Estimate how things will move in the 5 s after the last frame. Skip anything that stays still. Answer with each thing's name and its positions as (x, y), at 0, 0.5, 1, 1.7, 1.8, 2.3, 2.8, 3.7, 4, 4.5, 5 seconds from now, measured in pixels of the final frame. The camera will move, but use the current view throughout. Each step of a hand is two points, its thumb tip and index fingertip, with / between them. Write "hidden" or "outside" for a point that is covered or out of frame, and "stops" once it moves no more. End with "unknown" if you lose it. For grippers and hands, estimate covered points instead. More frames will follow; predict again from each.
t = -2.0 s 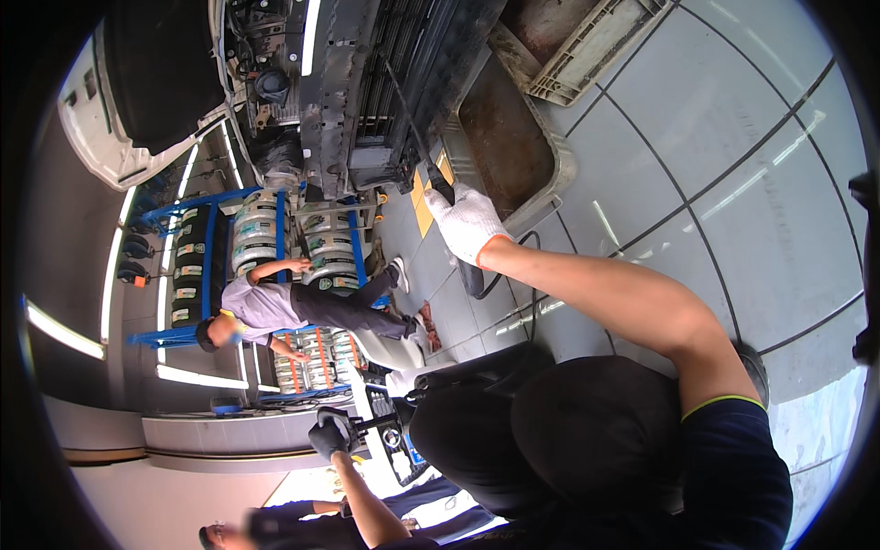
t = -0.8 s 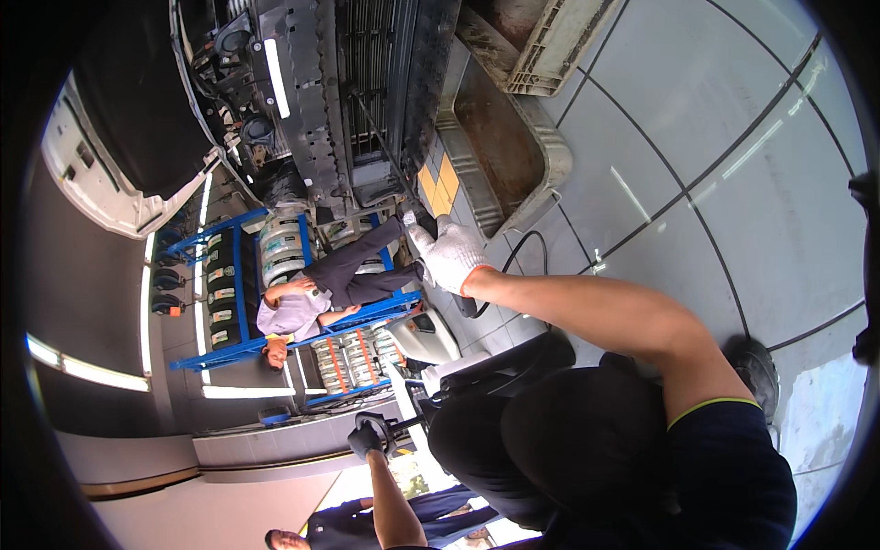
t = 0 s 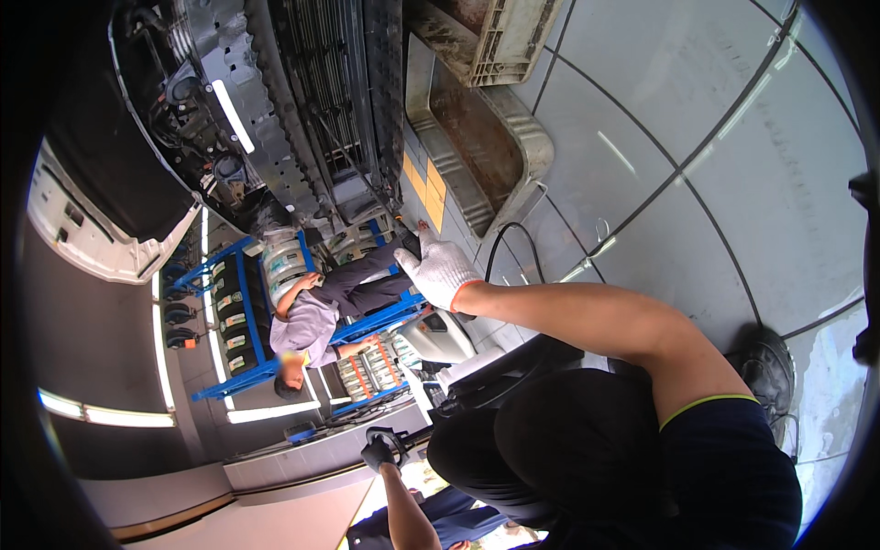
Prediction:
black spray wand: (408, 241) (417, 238) (412, 213) (417, 224) (413, 213) (418, 218) (418, 222) (435, 211) (456, 207) (457, 191) (448, 189)
black pump sprayer handle: (388, 446) (386, 445) (388, 445) (387, 446) (387, 445) (388, 445) (386, 445) (371, 438) stops
shallow dirty grey plastic tray: (476, 143) (476, 143) (476, 143) (476, 143) (476, 143) (476, 143) (476, 143) (476, 133) (466, 122) (445, 94) (444, 107)
left hand: (378, 434)/(384, 440) (376, 432)/(380, 439) (377, 432)/(381, 439) (376, 433)/(382, 440) (375, 434)/(381, 439) (376, 433)/(382, 440) (374, 430)/(380, 441) (513, 214)/(505, 209) (505, 176)/(495, 177) (478, 128)/(474, 135) (485, 187)/(479, 179)
right hand: (397, 252)/(424, 243) (410, 255)/(436, 245) (402, 227)/(422, 222) (407, 238)/(424, 234) (402, 225)/(420, 225) (410, 235)/(436, 227) (409, 233)/(438, 226) (430, 234)/(460, 222) (447, 223)/(471, 220) (450, 209)/(475, 202) (438, 200)/(463, 194)

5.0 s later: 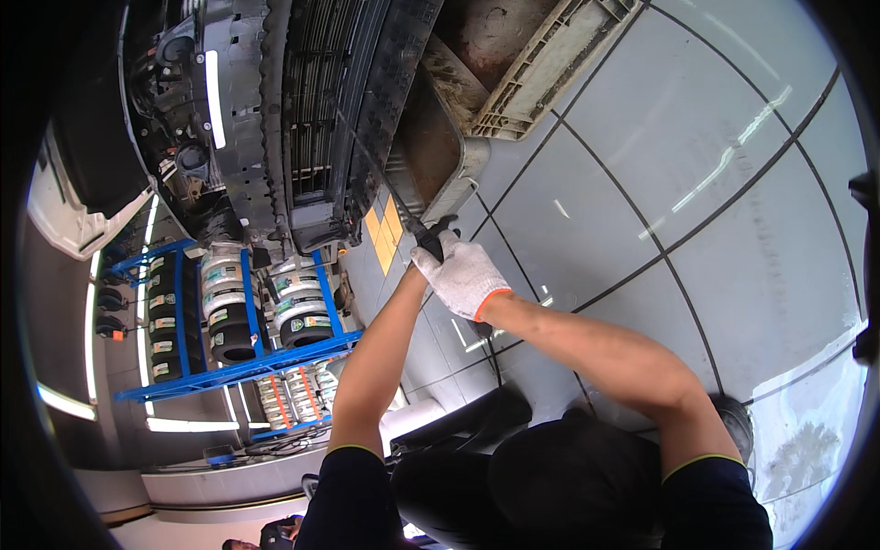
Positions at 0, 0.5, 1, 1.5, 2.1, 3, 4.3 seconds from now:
black spray wand: (426, 239) (421, 239) (421, 239) (408, 260) (395, 226) (423, 236) (420, 137)
black pump sprayer handle: (309, 485) (309, 485) (326, 498) stops
left hand: (452, 239)/(445, 230) (288, 445)/(284, 442) (308, 494)/(332, 490) (303, 466)/(319, 475) (303, 464)/(322, 481) stops
right hand: (415, 250)/(438, 246) (410, 254)/(423, 249) (411, 252)/(423, 269) (398, 274)/(416, 289) (384, 241)/(411, 247) (410, 251)/(428, 259) (419, 147)/(425, 189)

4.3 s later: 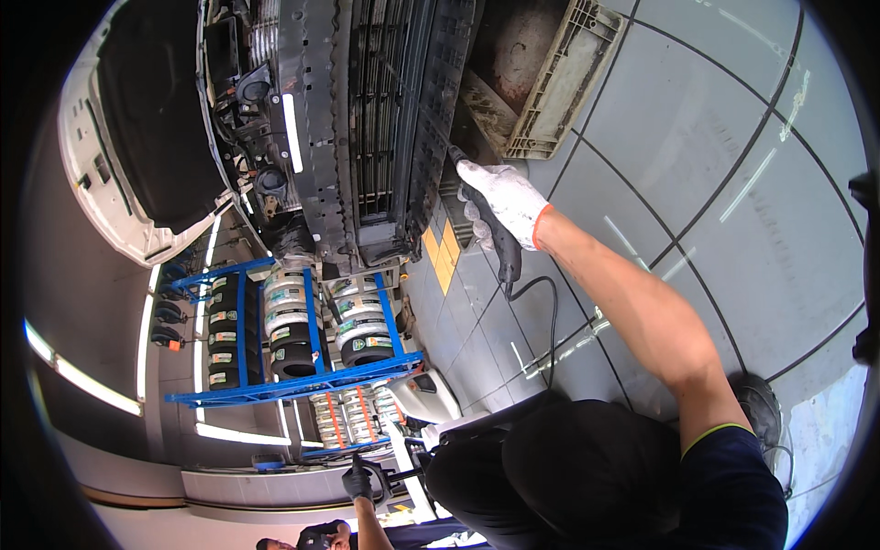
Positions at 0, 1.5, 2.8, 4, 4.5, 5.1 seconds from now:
black spray wand: (459, 159) (485, 187) (456, 187) (464, 218) (459, 197) (453, 156)
black pump sprayer handle: (371, 481) (356, 483) (363, 483) (373, 485) (381, 480) (349, 488)
left hand: (353, 452)/(367, 471) (334, 453)/(350, 473) (334, 460)/(358, 468) (348, 458)/(370, 475) (362, 452)/(378, 472) (327, 457)/(347, 476)
right hand: (459, 167)/(466, 198) (478, 201)/(494, 219) (443, 167)/(456, 197) (452, 225)/(478, 232) (448, 207)/(469, 214) (442, 162)/(466, 175)

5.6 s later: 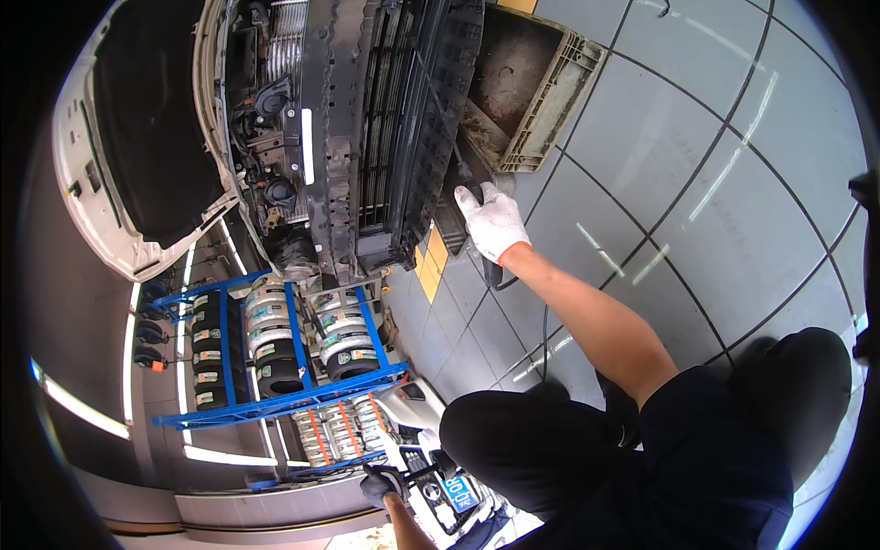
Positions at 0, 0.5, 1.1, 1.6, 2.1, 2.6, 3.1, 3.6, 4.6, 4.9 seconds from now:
black spray wand: (469, 184) (452, 270) (444, 272) (442, 275) (444, 295) (443, 291) (433, 282) (432, 281) (443, 279) (439, 280)
right hand: (458, 191)/(472, 200) (446, 278)/(462, 288) (437, 277)/(450, 291) (433, 279)/(446, 292) (436, 300)/(449, 311) (435, 300)/(449, 308) (425, 288)/(439, 300) stops

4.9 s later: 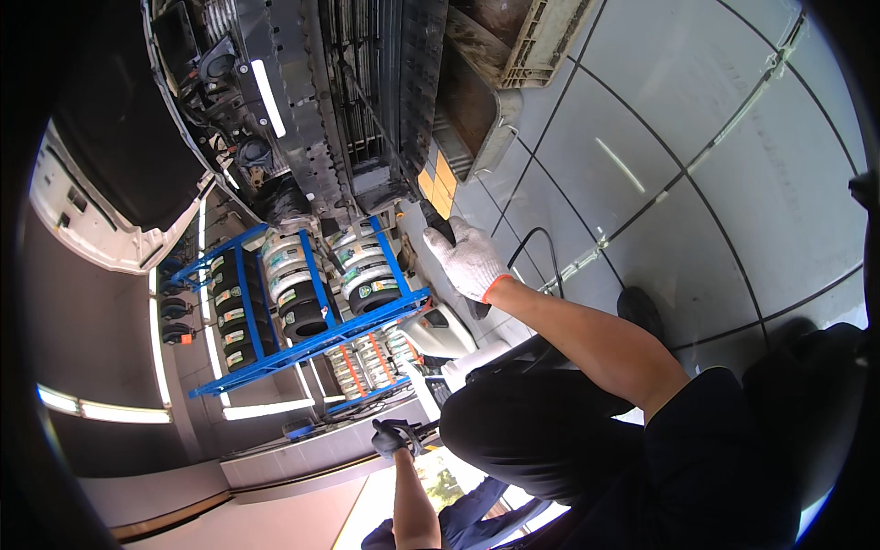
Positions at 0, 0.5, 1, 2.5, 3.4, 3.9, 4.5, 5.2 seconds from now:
black pump sprayer handle: (401, 437) (402, 436) (402, 433) (381, 451) (413, 440) (424, 432) stops
left hand: (369, 416)/(395, 427) (373, 417)/(395, 425) (374, 416)/(394, 422) (359, 426)/(375, 439) (385, 425)/(414, 427) (397, 417)/(420, 419) stops

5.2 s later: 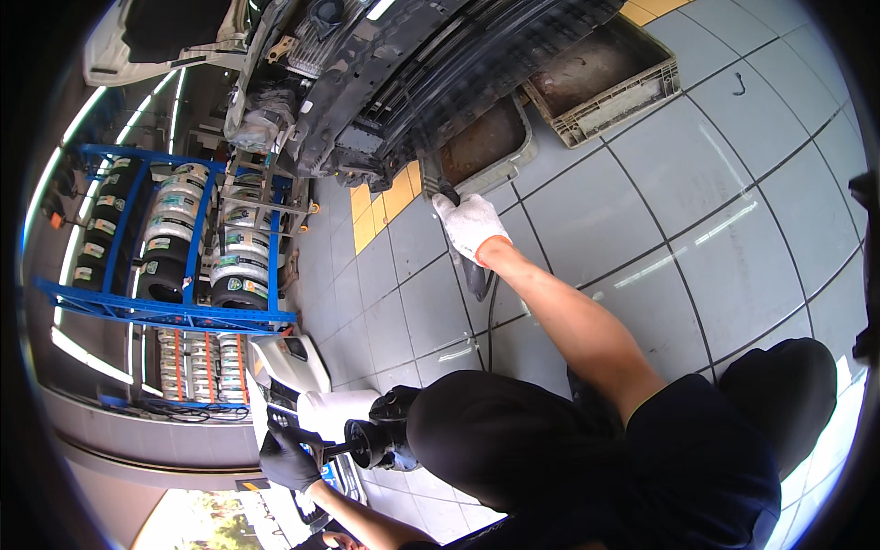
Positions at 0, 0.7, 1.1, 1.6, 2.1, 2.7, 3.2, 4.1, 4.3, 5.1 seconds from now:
black spray wand: (447, 192) (473, 176) (485, 155) (480, 190) (480, 197) (451, 205) (443, 199) (441, 190) (438, 193) (444, 208)
left hand: (265, 418)/(288, 431) (265, 412)/(289, 428) (264, 413)/(283, 425) (260, 413)/(292, 430) (266, 414)/(285, 426) (262, 413)/(287, 428) (262, 409)/(281, 425) (255, 404)/(279, 425) stops
right hand: (436, 200)/(450, 222) (464, 175)/(473, 200) (475, 159)/(477, 183) (473, 192)/(477, 216) (472, 199)/(482, 225) (441, 206)/(446, 227) (432, 204)/(440, 225) (434, 195)/(439, 223) (430, 195)/(436, 221) (439, 206)/(437, 230)

